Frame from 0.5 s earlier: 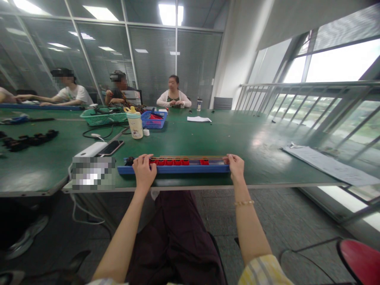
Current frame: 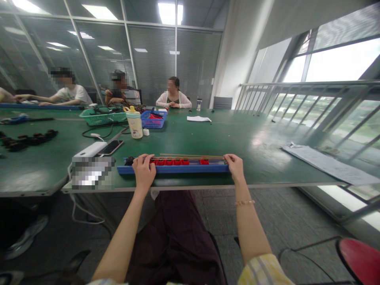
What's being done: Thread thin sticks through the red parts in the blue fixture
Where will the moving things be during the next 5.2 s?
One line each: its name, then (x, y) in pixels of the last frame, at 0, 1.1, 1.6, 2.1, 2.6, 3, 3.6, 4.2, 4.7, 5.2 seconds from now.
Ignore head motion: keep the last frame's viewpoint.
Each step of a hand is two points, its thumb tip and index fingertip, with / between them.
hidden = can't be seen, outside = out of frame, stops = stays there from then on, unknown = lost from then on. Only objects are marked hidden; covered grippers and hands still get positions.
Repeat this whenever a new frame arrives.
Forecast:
thin brass-colored stick: (195, 155) (228, 152) (223, 157) (219, 155) stops
right hand: (225, 154)/(223, 156) (259, 160)/(256, 161) (249, 168)/(248, 168) (241, 168)/(241, 165) unknown

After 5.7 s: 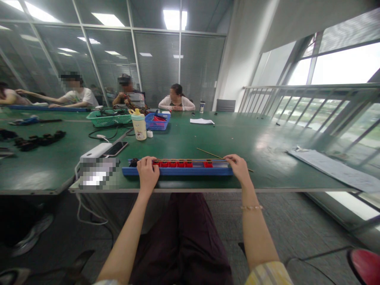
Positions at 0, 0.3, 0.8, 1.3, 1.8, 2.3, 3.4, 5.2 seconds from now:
thin brass-colored stick: (189, 159) (192, 159) (191, 159) (194, 159) (196, 159) (204, 159) (221, 152) (223, 160)
right hand: (228, 158)/(224, 159) (231, 158)/(227, 159) (231, 161)/(226, 160) (234, 159)/(230, 160) (235, 160)/(231, 162) (241, 160)/(236, 161) (251, 162)/(247, 161) (247, 170)/(248, 170)

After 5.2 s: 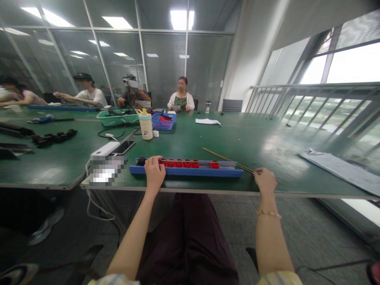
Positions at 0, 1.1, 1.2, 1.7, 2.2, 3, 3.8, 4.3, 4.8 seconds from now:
thin brass-colored stick: (195, 162) (196, 160) (196, 160) (195, 160) (195, 160) (197, 160) (202, 161) (209, 161) (221, 160)
right hand: (255, 172)/(255, 172) (232, 161)/(231, 164) (232, 161)/(232, 165) (230, 163)/(228, 163) (232, 162)/(228, 164) (235, 163)/(231, 165) (240, 163)/(236, 164) (248, 162)/(243, 163) (256, 160)/(251, 160)

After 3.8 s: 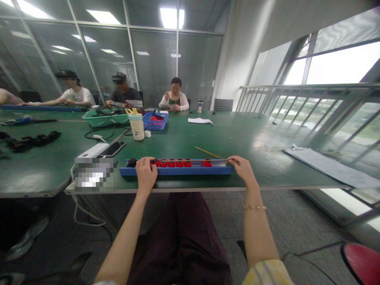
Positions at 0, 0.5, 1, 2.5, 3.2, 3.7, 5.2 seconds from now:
thin brass-colored stick: (194, 160) (201, 160) (212, 158) (220, 151) (223, 159) hidden (222, 156)
left hand: (152, 164)/(154, 160) (152, 164)/(155, 161) (152, 164)/(155, 161) (109, 166)/(103, 168) (148, 163)/(148, 160) (150, 164)/(150, 161) (151, 164)/(151, 161)
right hand: (230, 160)/(226, 162) (237, 160)/(234, 161) (245, 157)/(241, 158) (254, 158)/(250, 158) (249, 166)/(249, 172) unknown

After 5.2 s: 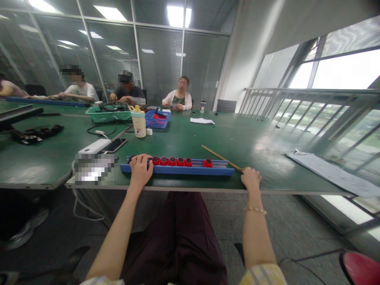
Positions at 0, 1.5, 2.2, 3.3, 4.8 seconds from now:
thin brass-colored stick: (223, 158) (187, 156) (183, 160) stops
thin brass-colored stick: (223, 158) (187, 154) (183, 158) stops
thin brass-colored stick: (223, 157) (188, 153) (184, 157) stops
right hand: (245, 172)/(245, 171) (218, 160)/(217, 164) (214, 162)/(213, 167) (214, 162)/(213, 165) (213, 160)/(211, 161)

